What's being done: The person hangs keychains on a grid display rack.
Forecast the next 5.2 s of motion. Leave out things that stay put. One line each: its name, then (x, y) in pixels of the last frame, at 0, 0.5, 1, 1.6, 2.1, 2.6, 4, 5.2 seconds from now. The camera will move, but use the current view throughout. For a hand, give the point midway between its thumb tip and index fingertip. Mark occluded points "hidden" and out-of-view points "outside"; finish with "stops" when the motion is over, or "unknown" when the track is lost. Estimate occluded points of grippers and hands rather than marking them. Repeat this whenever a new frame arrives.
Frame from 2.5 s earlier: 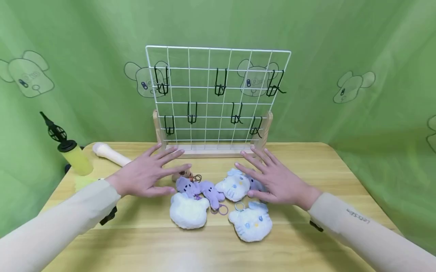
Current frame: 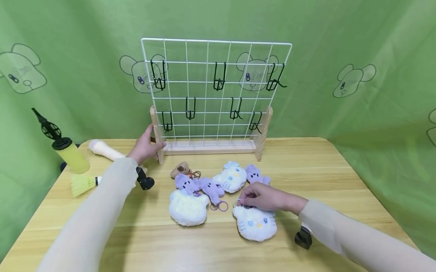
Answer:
white plush cat keychain: (256, 224) (253, 229) (222, 194) (176, 135) (161, 121) (161, 113) stops
white plush cat keychain: (231, 178) (231, 178) (231, 178) (231, 178) (231, 178) (231, 178) (231, 178) (239, 191)
right hand: (251, 204) (248, 197) (223, 159) (182, 98) (171, 82) (173, 84) (231, 160) (237, 177)

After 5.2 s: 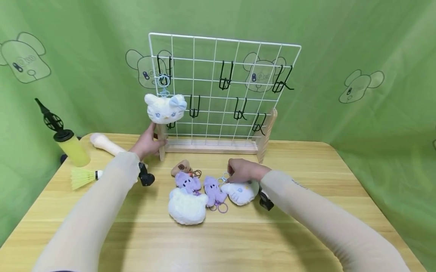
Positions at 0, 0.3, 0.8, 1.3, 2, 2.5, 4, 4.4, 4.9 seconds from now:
white plush cat keychain: (240, 193) (241, 193) (241, 193) (240, 194) (234, 176) (225, 127) (224, 112) stops
white plush cat keychain: (187, 207) (187, 207) (187, 207) (187, 207) (187, 207) (187, 207) (187, 207) (187, 207) (184, 215)
right hand: (238, 177) (238, 176) (238, 179) (240, 173) (239, 150) (242, 97) (256, 108) (215, 171) (200, 198)

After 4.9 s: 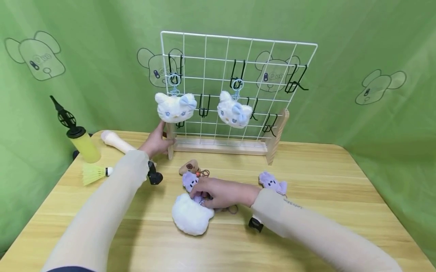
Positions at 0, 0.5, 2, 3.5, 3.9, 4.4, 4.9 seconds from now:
white plush cat keychain: (191, 215) (189, 220) (193, 219) (230, 181) (246, 165) (269, 139) (291, 121)
right hand: (208, 199) (210, 209) (225, 208) (252, 168) (268, 147) (296, 116) (323, 92)

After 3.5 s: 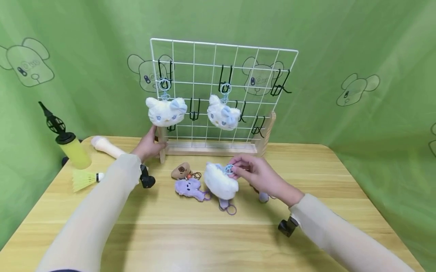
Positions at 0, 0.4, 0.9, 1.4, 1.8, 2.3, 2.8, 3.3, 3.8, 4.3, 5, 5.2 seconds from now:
white plush cat keychain: (221, 181) (236, 165) (257, 140) (277, 122) stops
purple plush bunny keychain: (223, 202) (223, 202) (223, 202) (223, 202) (223, 202) (223, 202) (223, 202) (223, 202) (223, 202) (221, 190) (224, 196) (225, 195)
right hand: (241, 168) (257, 147) (281, 117) (304, 94) (301, 95) (298, 96) (309, 102) (277, 144) (244, 203) (241, 207) (244, 199) (243, 189)

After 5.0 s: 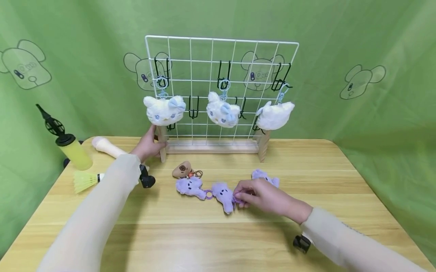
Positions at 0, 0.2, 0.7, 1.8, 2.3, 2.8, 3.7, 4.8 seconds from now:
purple plush bunny keychain: (223, 196) (226, 194) (231, 183) (193, 142) (194, 135) (195, 130) stops
purple plush bunny keychain: (264, 177) (264, 177) (264, 177) (264, 177) (264, 177) (264, 177) (263, 182) (250, 178)
right hand: (246, 197) (244, 187) (241, 162) (207, 118) (207, 122) (227, 140) (288, 189) (272, 190)

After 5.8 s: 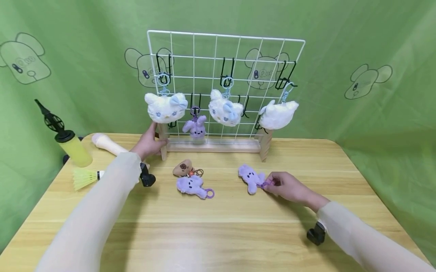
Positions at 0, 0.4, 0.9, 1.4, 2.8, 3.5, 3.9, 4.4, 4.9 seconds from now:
purple plush bunny keychain: (251, 178) (251, 178) (249, 172) (244, 147) (239, 134) stops
right hand: (274, 188) (277, 174) (269, 156) (262, 131) (259, 119) (254, 144) (231, 180) (220, 193) (222, 192)

